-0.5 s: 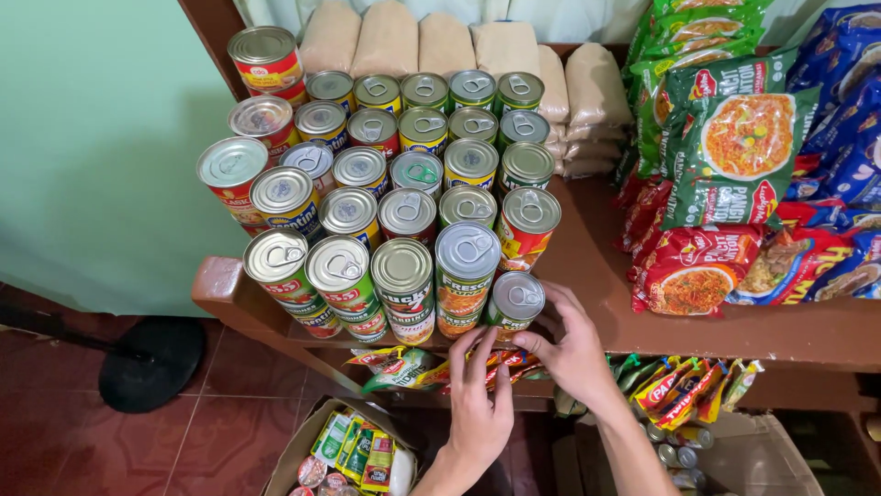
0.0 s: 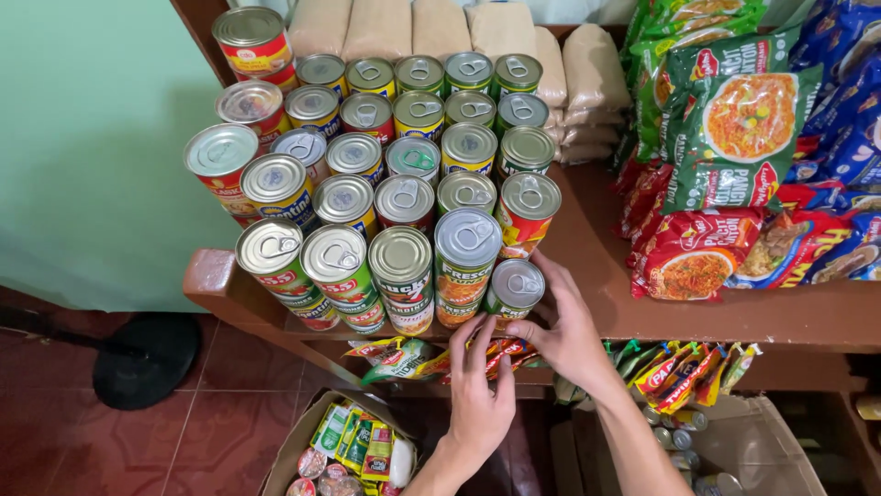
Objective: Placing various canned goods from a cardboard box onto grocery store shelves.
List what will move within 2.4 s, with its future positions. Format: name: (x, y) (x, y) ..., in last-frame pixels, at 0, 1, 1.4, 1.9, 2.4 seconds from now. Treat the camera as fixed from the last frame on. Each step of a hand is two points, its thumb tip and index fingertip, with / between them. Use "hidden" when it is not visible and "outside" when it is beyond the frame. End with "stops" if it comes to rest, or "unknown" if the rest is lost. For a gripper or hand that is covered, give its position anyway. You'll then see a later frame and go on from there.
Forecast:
left hand: (506, 357)/(491, 316) (568, 396)/(559, 375) (771, 481)/(783, 471) outside (647, 443)/(650, 425)
right hand: (504, 329)/(532, 250) (581, 366)/(609, 301) (775, 472)/(773, 466) outside (675, 481)/(678, 470)

